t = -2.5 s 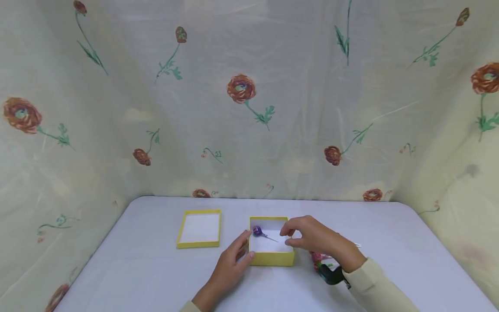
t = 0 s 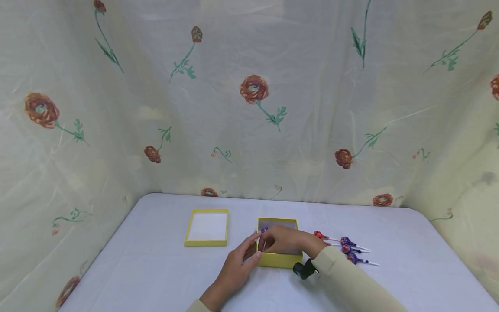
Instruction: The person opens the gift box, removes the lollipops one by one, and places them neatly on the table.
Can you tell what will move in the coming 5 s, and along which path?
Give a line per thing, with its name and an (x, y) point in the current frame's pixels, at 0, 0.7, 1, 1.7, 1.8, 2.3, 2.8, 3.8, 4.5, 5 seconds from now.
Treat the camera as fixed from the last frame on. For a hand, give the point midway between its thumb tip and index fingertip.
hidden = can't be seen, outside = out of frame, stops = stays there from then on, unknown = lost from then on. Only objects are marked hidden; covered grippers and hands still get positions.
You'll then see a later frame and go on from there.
purple lollipop: hidden (270, 239) (278, 233) (315, 241) (321, 243) (343, 255) (353, 258) (356, 263) stops
right hand: (265, 245) (270, 235) (278, 228) (311, 234) (317, 237) (336, 248) (349, 252) (351, 258) stops

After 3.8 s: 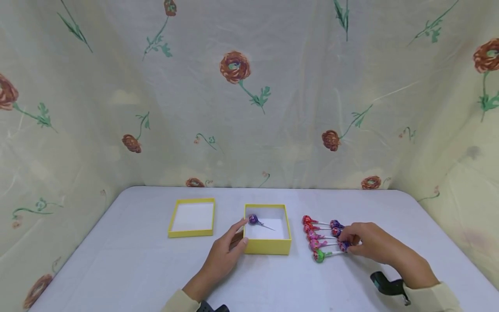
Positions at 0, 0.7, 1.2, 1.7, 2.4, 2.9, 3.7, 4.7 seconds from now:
right hand: (341, 242) (341, 243) (342, 242) (333, 237) (295, 221) (272, 213) (258, 211) (257, 218)

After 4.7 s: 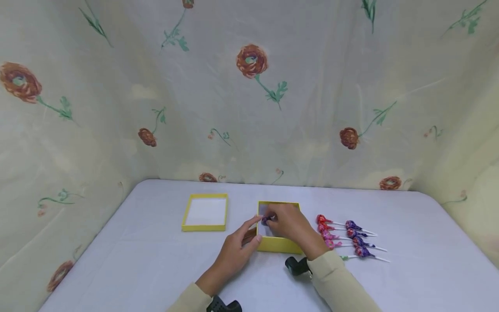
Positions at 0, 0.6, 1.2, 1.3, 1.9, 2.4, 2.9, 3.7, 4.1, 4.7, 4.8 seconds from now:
purple lollipop: (266, 220) (265, 226) (266, 222) (266, 221) (268, 213) (288, 220) (321, 235) (359, 257) (365, 260) (367, 266) (367, 265)
right hand: (269, 216) (270, 221) (269, 218) (268, 217) (270, 210) (287, 216) (316, 231) (355, 250) (359, 255) (360, 261) (361, 262)

